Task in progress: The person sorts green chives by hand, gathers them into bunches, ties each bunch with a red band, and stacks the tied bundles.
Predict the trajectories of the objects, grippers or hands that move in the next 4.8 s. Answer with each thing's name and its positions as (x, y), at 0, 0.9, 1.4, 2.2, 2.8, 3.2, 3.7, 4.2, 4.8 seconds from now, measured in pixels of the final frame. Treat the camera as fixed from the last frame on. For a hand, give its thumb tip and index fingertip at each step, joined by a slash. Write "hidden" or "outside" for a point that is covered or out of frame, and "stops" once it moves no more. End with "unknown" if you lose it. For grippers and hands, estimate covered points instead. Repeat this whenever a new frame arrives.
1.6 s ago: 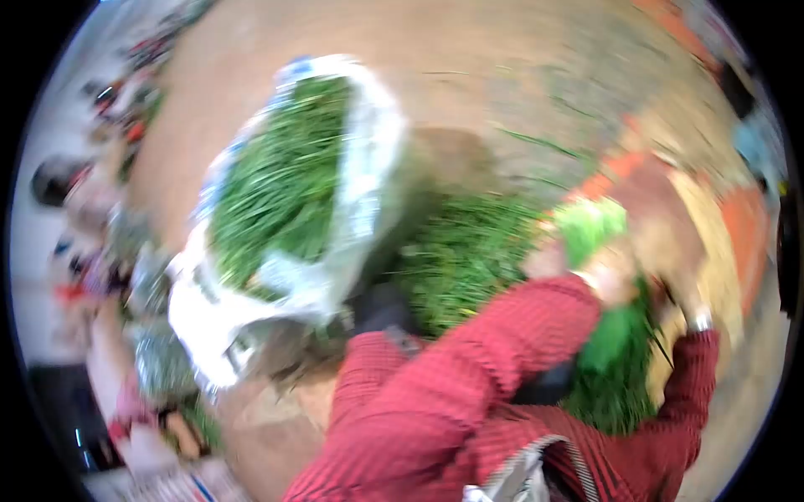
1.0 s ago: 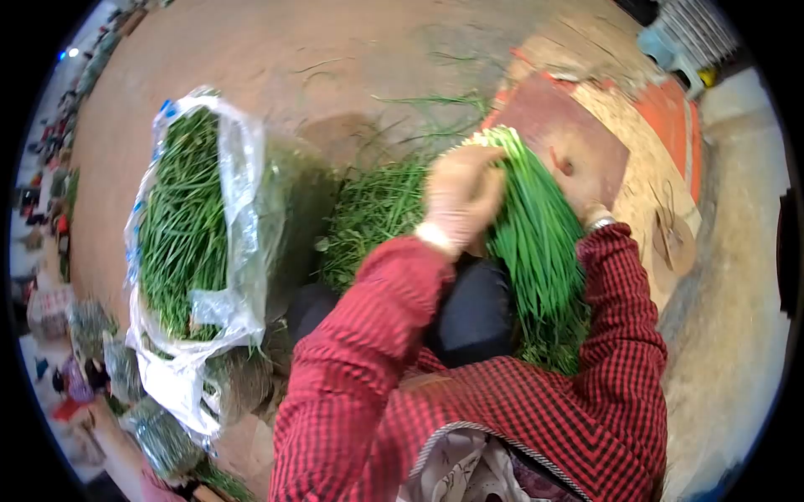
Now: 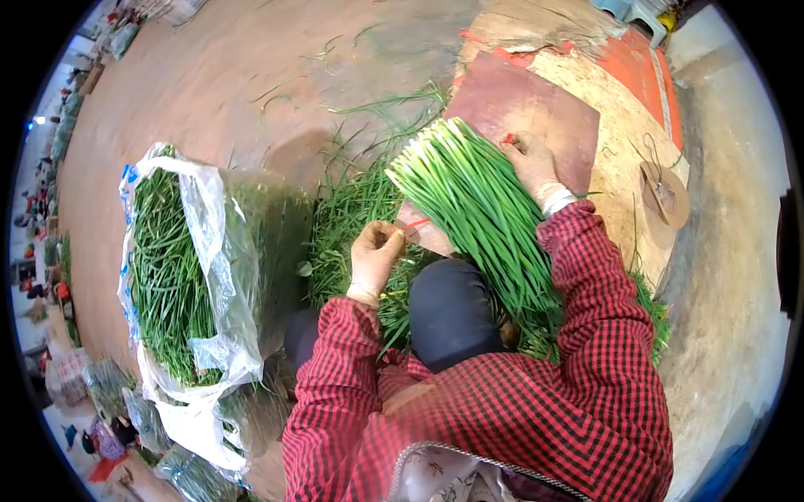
bunch of green chives: (484, 211) (491, 220) (485, 226) (484, 237) (478, 243) (471, 230) (485, 236) (488, 234) (483, 230)
red band: (416, 225) (444, 210) (453, 206) (456, 197) (448, 195) (455, 187) stops
left hand: (399, 233)/(399, 230) (437, 219)/(439, 222) (449, 218)/(452, 225) (450, 201)/(446, 211) (452, 201)/(444, 207) (448, 202)/(434, 206) (450, 200)/(446, 205) (452, 195)/(450, 205) (454, 199)/(455, 212)
right hand: (503, 146)/(505, 144) (453, 194)/(453, 187) (458, 201)/(450, 191) (460, 201)/(455, 185) (454, 196)/(451, 188) (462, 187)/(457, 172) (463, 197)/(452, 181) (461, 195)/(454, 174) (467, 191)/(457, 184)

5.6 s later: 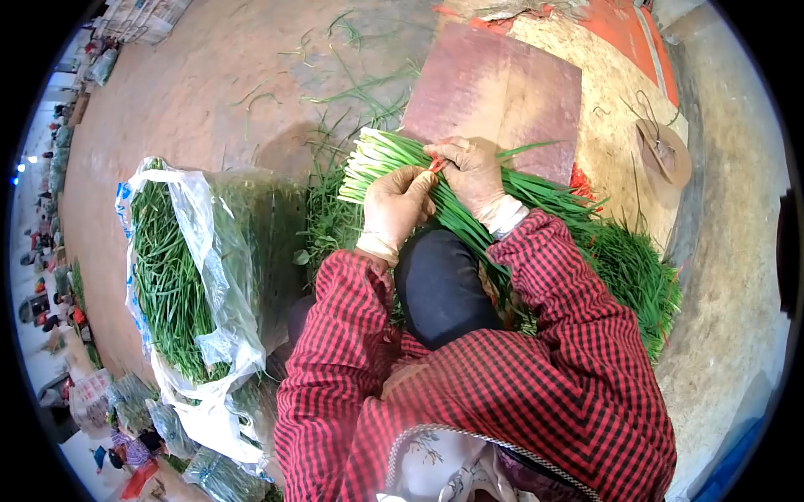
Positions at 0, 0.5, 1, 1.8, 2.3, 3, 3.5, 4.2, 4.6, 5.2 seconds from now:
bunch of green chives: (462, 201) (462, 201) (461, 202) (471, 189) (544, 173) (488, 123) (535, 92) (493, 139) (527, 143) (602, 228)
red band: (436, 164) (437, 162) (437, 161) (430, 168) (457, 161) (432, 149) (427, 152) (431, 169) (450, 184) (510, 243)
left hand: (431, 175)/(435, 182) (433, 170)/(434, 180) (433, 168)/(429, 178) (400, 129)/(398, 120) (439, 201)/(428, 131) (446, 178)/(429, 130) (467, 177)/(445, 111) (433, 205)/(401, 163) (454, 216)/(430, 147) (490, 233)/(515, 202)
right hand: (441, 163)/(430, 154) (440, 159)/(432, 151) (444, 163)/(431, 147) (445, 123)/(442, 119) (456, 166)/(457, 159) (454, 212)/(454, 195) (438, 182)/(458, 136) (446, 195)/(441, 187) (472, 198)/(465, 218) (497, 239)/(499, 181)

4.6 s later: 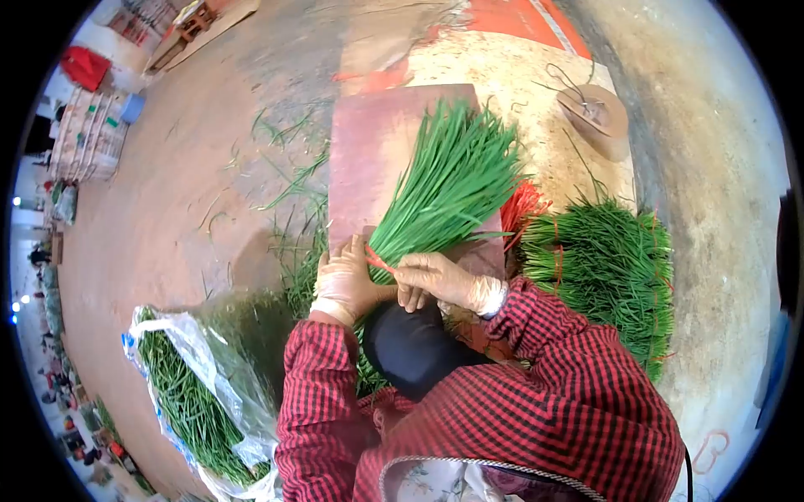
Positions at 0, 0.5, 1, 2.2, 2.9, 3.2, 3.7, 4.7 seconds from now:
bunch of green chives: (433, 195) (520, 250) (527, 362) (586, 406) (596, 397) hidden hidden hidden
red band: (379, 262) (443, 297) (518, 337) (624, 400) (634, 391) hidden hidden hidden
left hand: (396, 286)/(355, 234) (402, 309)/(410, 278) (492, 385)/(546, 343) (363, 365)/(345, 341) (378, 374)/(361, 347) (317, 382)/(312, 360) (317, 389)/(313, 378) (513, 272)/(509, 269)
right hand: (398, 270)/(402, 288) (379, 333)/(370, 283) (523, 386)/(517, 308) (618, 398)/(617, 406) (621, 396)/(626, 396) (623, 315)/(628, 302) (516, 228)/(519, 238) (530, 264)/(521, 257)

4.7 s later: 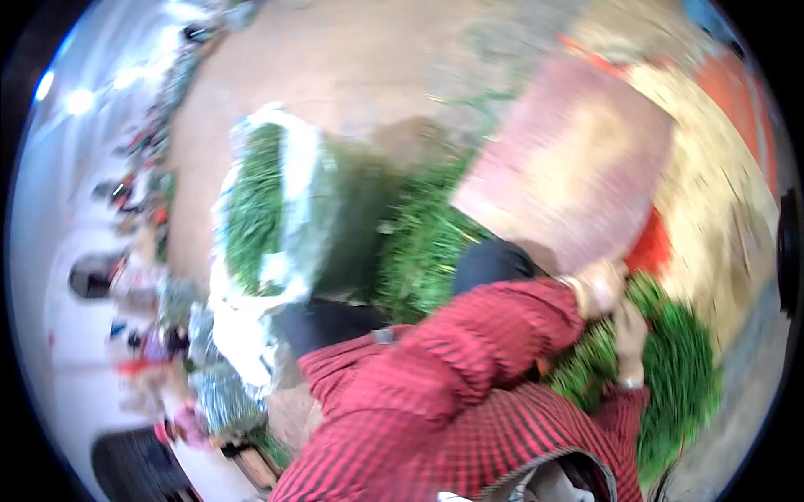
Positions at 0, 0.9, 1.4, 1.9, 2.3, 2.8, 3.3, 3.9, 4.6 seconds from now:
bunch of green chives: hidden hidden hidden hidden hidden (272, 155) (273, 151) (242, 172) (227, 164)
clear plastic bag of chives: (295, 213) (295, 213) (295, 213) (295, 203) (309, 200) (319, 200) (315, 208) (329, 201) (315, 211)
left hand: (600, 300)/(600, 295) (542, 198)/(532, 189) (272, 232)/(255, 221) (270, 224)/(258, 212) (269, 179)/(247, 162) (282, 151)/(251, 136) (293, 160)/(258, 138) (236, 184)/(232, 173) (261, 178)/(205, 164)
right hand: (617, 308)/(616, 296) (593, 303)/(593, 297) (514, 250)/(514, 250) (302, 219)/(313, 206) (306, 162)/(305, 146) (284, 125)/(296, 118) (266, 125)/(279, 119) (270, 86)/(277, 95) (211, 137)/(220, 147)

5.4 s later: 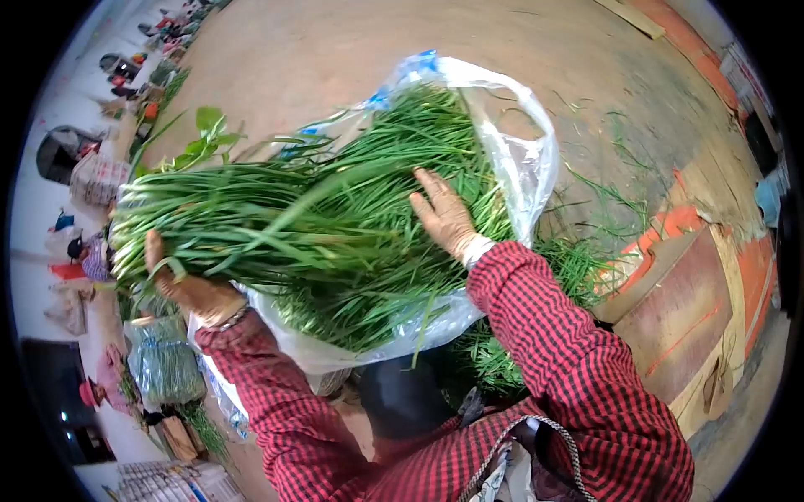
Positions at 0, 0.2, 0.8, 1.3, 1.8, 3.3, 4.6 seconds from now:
bunch of green chives: (258, 226) (180, 302) outside (537, 451) (566, 425) (551, 358) (523, 360)
left hand: (153, 242)/(161, 214) (87, 357)/(82, 325) outside (543, 447)/(578, 413) (545, 409)/(589, 413) (585, 458)/(605, 438) (560, 426)/(582, 414)
right hand: (412, 197)/(419, 169) (409, 197)/(414, 175) outside/(312, 433) (514, 468)/(565, 370) (553, 424)/(574, 373) (611, 365)/(613, 334) (573, 362)/(568, 322)

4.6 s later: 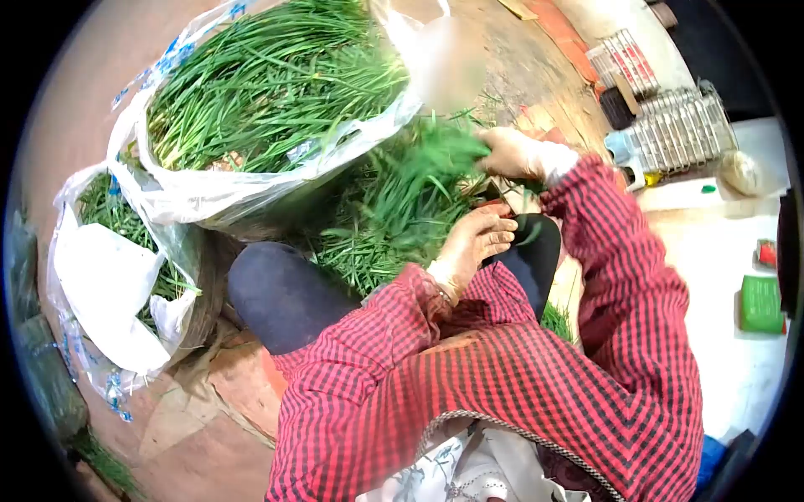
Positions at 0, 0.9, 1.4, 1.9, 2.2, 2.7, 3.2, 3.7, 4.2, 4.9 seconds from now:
bunch of green chives: (430, 176) (443, 228) (460, 248) (426, 261) (395, 303) (364, 318) (369, 330) (383, 323) (380, 319) (378, 312)
left hand: (493, 216)/(506, 210) (426, 212)/(453, 215) (472, 258)/(481, 262) (422, 347)/(421, 358) (395, 397)/(399, 404) (366, 397)/(376, 401) (386, 401)/(395, 404) (406, 405)/(391, 375) (395, 397)/(383, 366) (370, 408)/(373, 388)
right hand: (481, 159)/(465, 131) (458, 271)/(452, 238) (488, 230)/(451, 241) (480, 169)/(454, 165) (449, 178)/(441, 185) (465, 242)/(454, 235) (424, 277)/(423, 274) (431, 238)/(427, 205) (392, 270)/(384, 243) (415, 277)/(393, 228)

